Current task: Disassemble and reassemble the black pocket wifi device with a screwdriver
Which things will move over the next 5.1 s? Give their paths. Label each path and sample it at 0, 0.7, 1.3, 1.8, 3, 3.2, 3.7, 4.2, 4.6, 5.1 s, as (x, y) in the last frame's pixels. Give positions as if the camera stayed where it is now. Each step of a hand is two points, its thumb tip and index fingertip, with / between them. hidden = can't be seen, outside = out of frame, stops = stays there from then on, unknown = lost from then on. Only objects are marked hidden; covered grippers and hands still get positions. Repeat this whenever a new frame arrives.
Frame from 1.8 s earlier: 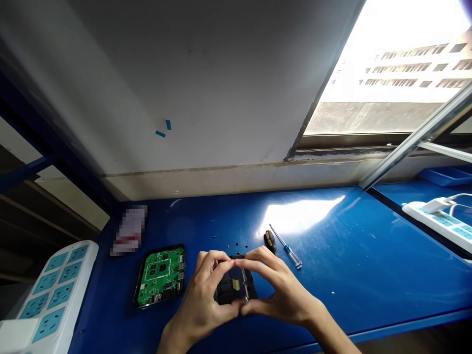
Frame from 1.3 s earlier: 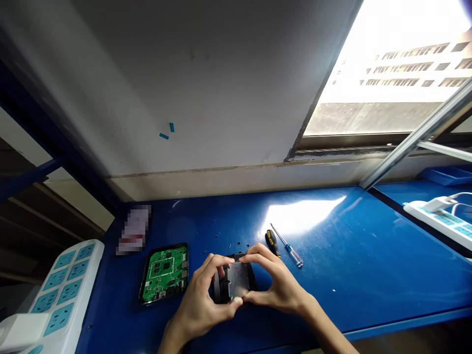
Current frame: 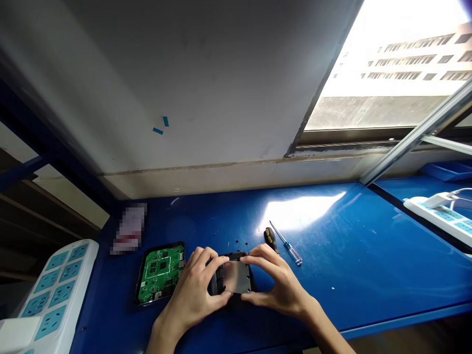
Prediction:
black plastic device cover: (232, 277) (232, 277) (232, 277) (232, 277) (234, 284) (235, 283) (236, 283) (234, 285) stops
left hand: (223, 287)/(231, 262) (240, 298)/(240, 265) (226, 293)/(225, 266) (224, 288)/(224, 267) (228, 285)/(226, 262) (228, 283)/(226, 263) (229, 285)/(229, 265) (224, 289)/(228, 267) (222, 289)/(228, 264) (220, 292)/(228, 268)
right hand: (241, 295)/(241, 262) (234, 305)/(230, 259) (242, 293)/(238, 258) (246, 289)/(238, 258) (254, 249)/(250, 234) (262, 233)/(262, 223) (266, 234)/(264, 225) stops

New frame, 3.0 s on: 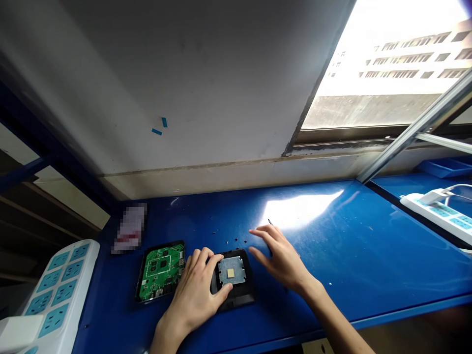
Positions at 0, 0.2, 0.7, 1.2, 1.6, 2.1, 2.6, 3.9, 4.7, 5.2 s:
black and yellow screwdriver: (273, 244) (273, 244) (274, 244) (273, 244) (273, 245) (273, 246) (273, 246) (274, 228) (272, 232) (265, 236)
tiny black screw: (246, 241) (246, 241) (246, 241) (246, 241) (246, 241) (246, 241) (246, 241) (246, 241) (245, 249) (245, 260)
left hand: (227, 282)/(225, 260) (227, 280)/(226, 261) (228, 282)/(228, 262) (224, 285)/(227, 264) (222, 286)/(227, 262) (220, 289)/(228, 266) (222, 290)/(227, 264) (211, 287)/(210, 275) (214, 292)/(216, 281) (231, 284)/(232, 271)
right hand: (253, 246)/(248, 232) (261, 231)/(260, 221) (264, 232)/(263, 223) (264, 233)/(263, 226) (264, 235)/(263, 227) (264, 235)/(263, 226) (264, 235)/(263, 225) (281, 228)/(290, 214) (285, 226)/(289, 213) (277, 225)/(275, 214)

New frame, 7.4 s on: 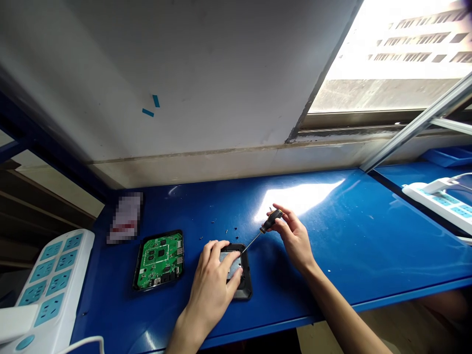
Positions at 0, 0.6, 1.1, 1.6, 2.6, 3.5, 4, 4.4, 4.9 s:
black and yellow screwdriver: (265, 227) (265, 228) (266, 230) (267, 231) (266, 231) (252, 239) (245, 243) stops
tiny black screw: (240, 255) (241, 253) hidden hidden hidden (238, 254) (235, 258) (234, 258) (231, 258)
left hand: (234, 265)/(241, 255) (233, 269)/(239, 253) (237, 274)/(240, 252) (236, 274)/(240, 252) (235, 274)/(239, 252) (234, 275)/(237, 255) (228, 276)/(231, 253) (219, 288)/(221, 263) (219, 287)/(220, 263)
right hand: (276, 216)/(273, 205) (278, 216)/(274, 205) (279, 220)/(277, 209) (279, 221)/(278, 211) (278, 222)/(278, 211) (262, 236)/(252, 221) (254, 242)/(239, 231) (246, 239)/(239, 228) (249, 242)/(241, 237)

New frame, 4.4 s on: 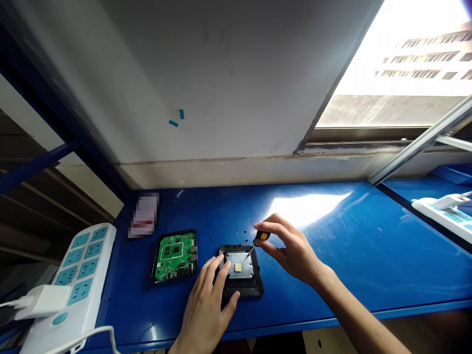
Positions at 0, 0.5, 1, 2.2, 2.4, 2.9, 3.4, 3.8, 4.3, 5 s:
right hand: (259, 239)/(253, 227) (262, 241)/(256, 236) (258, 235)/(259, 226) (270, 234)/(254, 214) (258, 234)/(251, 214) (256, 234)/(254, 214) (256, 238)/(249, 219) (267, 237)/(253, 217) (255, 239)/(250, 226) (262, 243)/(253, 226)

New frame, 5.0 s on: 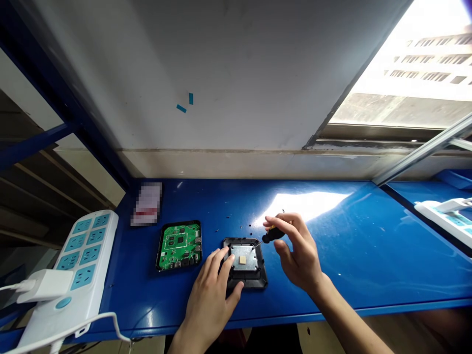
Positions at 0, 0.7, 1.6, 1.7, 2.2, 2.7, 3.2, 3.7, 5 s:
black and yellow screwdriver: (268, 238) (268, 238) (268, 238) (267, 239) (269, 237) (269, 239) (268, 238) (264, 236) (282, 224)
right hand: (274, 237)/(266, 219) (282, 237)/(274, 216) (266, 236)/(266, 225) (272, 236)/(266, 222) (267, 235)/(268, 226) (274, 238)/(270, 223) (279, 238)/(276, 214) (268, 232)/(261, 213) (287, 224)/(299, 206)

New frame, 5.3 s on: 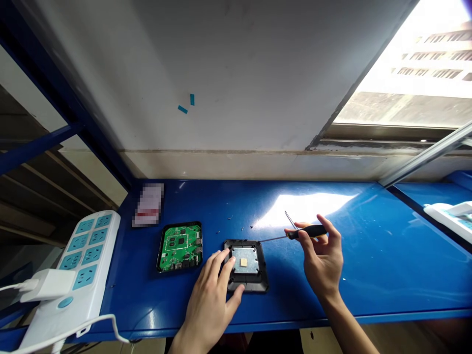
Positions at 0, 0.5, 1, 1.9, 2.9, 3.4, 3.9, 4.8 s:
black and yellow screwdriver: (294, 234) (292, 249) (284, 244) (280, 244) (305, 294) (302, 298) (299, 292) (298, 269)
tiny black screw: (260, 242) (260, 263) (262, 271) (257, 269) (264, 272) stops
left hand: (235, 281)/(236, 258) (246, 286)/(247, 262) (252, 285)/(253, 264) (256, 288)/(257, 266) (250, 287)/(257, 268) stops
right hand: (302, 232)/(316, 216) (303, 241)/(307, 225) (288, 230)/(291, 213) (283, 230)/(287, 216) (310, 301)/(343, 306) (303, 307)/(338, 317) (302, 299)/(335, 307) (300, 270)/(323, 257)

